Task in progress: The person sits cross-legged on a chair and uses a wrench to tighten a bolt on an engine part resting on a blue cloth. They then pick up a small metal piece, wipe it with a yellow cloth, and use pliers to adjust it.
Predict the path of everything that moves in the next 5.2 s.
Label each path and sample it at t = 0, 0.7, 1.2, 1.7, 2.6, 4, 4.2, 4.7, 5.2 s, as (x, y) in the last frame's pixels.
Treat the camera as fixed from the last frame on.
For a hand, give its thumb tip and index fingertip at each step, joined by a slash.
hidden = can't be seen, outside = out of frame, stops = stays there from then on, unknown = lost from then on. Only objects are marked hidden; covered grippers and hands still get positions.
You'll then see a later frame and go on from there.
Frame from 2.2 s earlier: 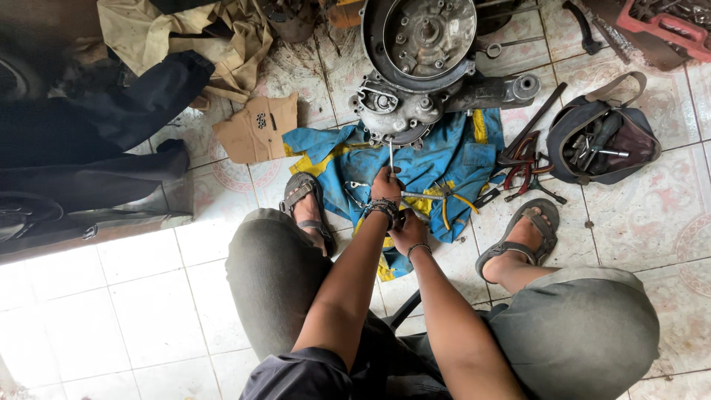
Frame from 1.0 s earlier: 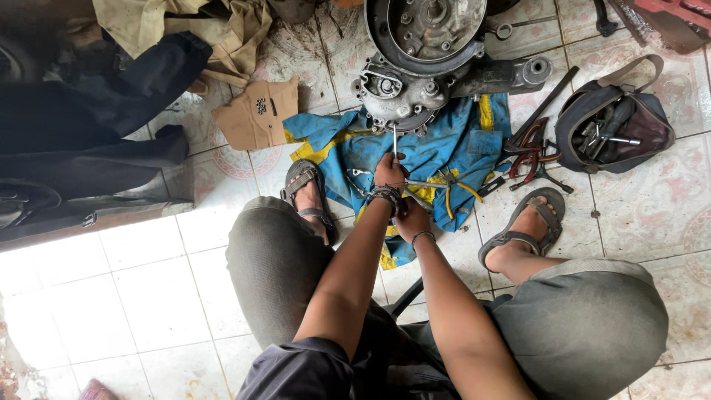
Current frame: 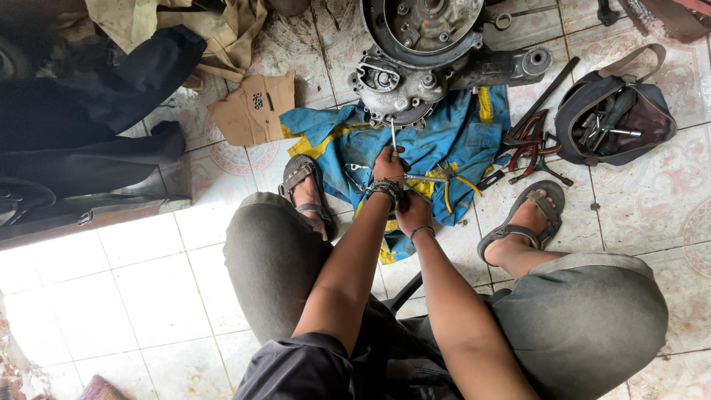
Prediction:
left hand: (396, 151)/(408, 150) (395, 152)/(408, 150) (396, 150)/(409, 148) (397, 149)/(409, 147) (395, 147)/(409, 145) (398, 143)/(410, 141) (404, 139)/(417, 137) (399, 146)/(411, 144) (397, 146)/(409, 143)
right hand: (396, 199)/(400, 205) (397, 199)/(401, 201) (398, 196)/(399, 194) (398, 200)/(405, 201) (396, 196)/(402, 199) (397, 192)/(401, 197) (404, 188)/(401, 193) stops

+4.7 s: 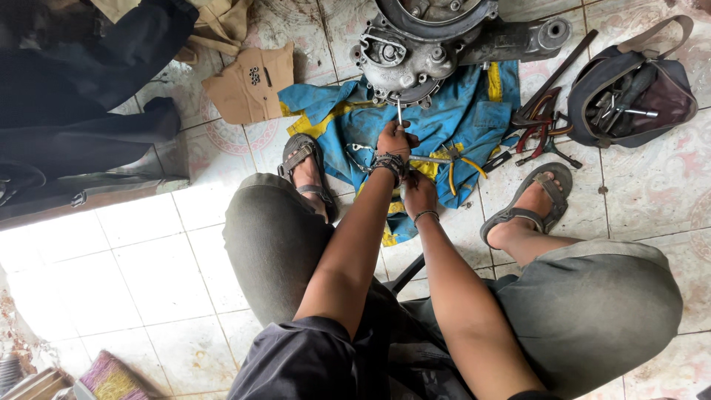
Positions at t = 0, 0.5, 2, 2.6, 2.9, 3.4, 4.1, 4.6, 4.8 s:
right hand: (410, 176)/(404, 176) (412, 174)/(407, 172) (403, 170)/(405, 178) (397, 174)/(404, 178) (399, 167)/(400, 177) (393, 169)/(403, 168) (389, 168)/(401, 170) (391, 170)/(397, 170) (393, 174)/(404, 171)

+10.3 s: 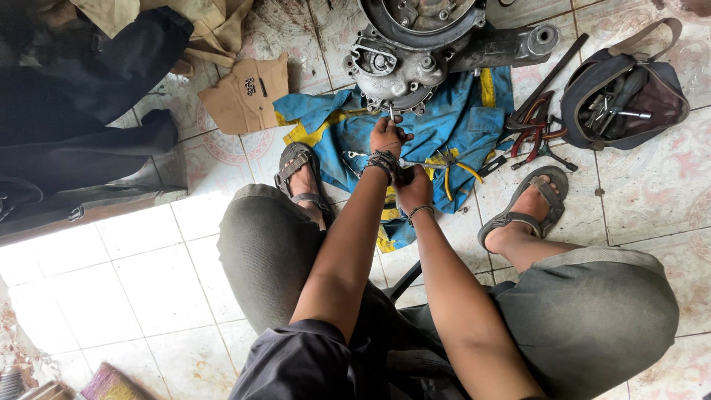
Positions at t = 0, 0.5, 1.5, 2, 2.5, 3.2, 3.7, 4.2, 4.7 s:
long silver socket wrench: (391, 114) (391, 114) (391, 114) (392, 114) (393, 115) (442, 153) (451, 137) (442, 140) (442, 140)
small metal nut: hidden hidden hidden hidden hidden (392, 141) (392, 141) (396, 139) (408, 138)
left hand: (391, 117)/(406, 116) (392, 116)/(405, 115) (391, 115)/(406, 113) (391, 114)/(405, 112) (394, 117)/(408, 116) (372, 172)/(370, 170) (391, 189)/(382, 177) (377, 186)/(369, 180) (375, 184)/(373, 183)
right hand: (390, 175)/(400, 178) (389, 173)/(398, 175) (389, 172)/(402, 174) (390, 172)/(402, 176) (388, 172)/(401, 176) (438, 172)/(448, 172) (440, 156)/(451, 148) (393, 144)/(402, 141) (401, 139)/(408, 139)

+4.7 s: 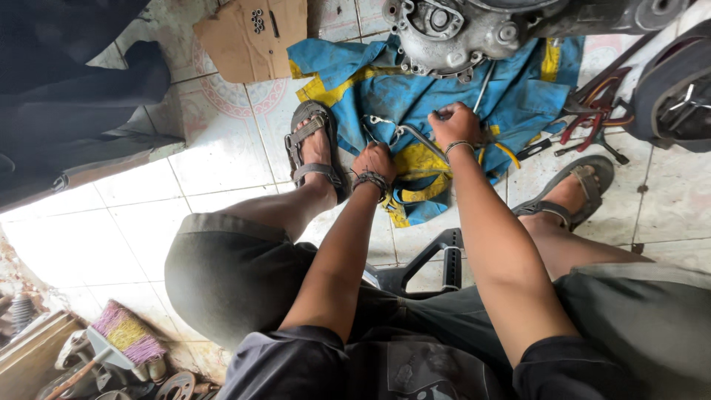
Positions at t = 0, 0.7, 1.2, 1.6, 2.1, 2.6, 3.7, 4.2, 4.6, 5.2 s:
small metal nut: (438, 114) (469, 175) (446, 202) (441, 205) (430, 214) (377, 184) (408, 211) (418, 218) (423, 227) (424, 226)
blue and yellow cloth: (420, 100) (420, 100) (420, 100) (420, 100) (420, 100) (423, 111) (432, 115) (431, 117) (429, 122) (429, 124)
left hand: (391, 161)/(389, 159) (404, 182)/(392, 169) (424, 205)/(418, 197) (432, 227)/(425, 219) (421, 217)/(416, 213) (383, 178)/(378, 179) (414, 195)/(421, 198) (427, 210)/(425, 208) (435, 217)/(433, 213) (428, 221)/(425, 222)
right hand: (428, 114)/(436, 113) (453, 162)/(466, 163) (449, 195)/(451, 191) (448, 199)/(446, 200) (443, 193)/(440, 194) (411, 213)/(420, 189) (460, 212)/(452, 185) (446, 209)/(448, 175) (434, 207)/(431, 207) (427, 193)/(425, 210)

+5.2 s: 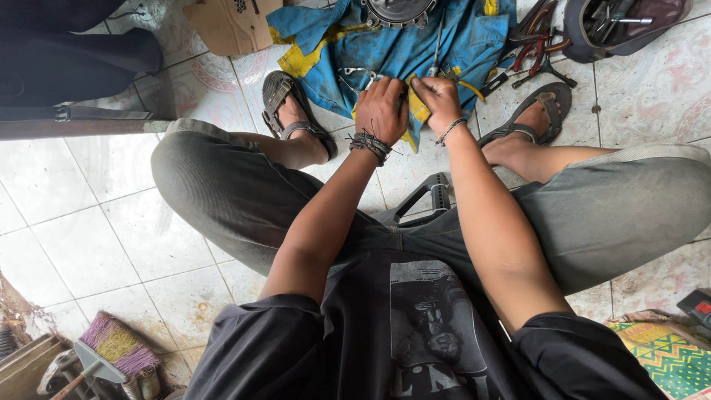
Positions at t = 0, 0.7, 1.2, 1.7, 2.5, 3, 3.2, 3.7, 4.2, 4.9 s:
right hand: (406, 76)/(405, 95) (406, 82)/(414, 93) (430, 73)/(416, 79) (425, 72)/(408, 72) (412, 86)/(411, 77) (417, 79)/(415, 77) (412, 84)/(408, 78) (414, 78)/(411, 74) (404, 82)/(403, 79) (402, 81)/(402, 75)

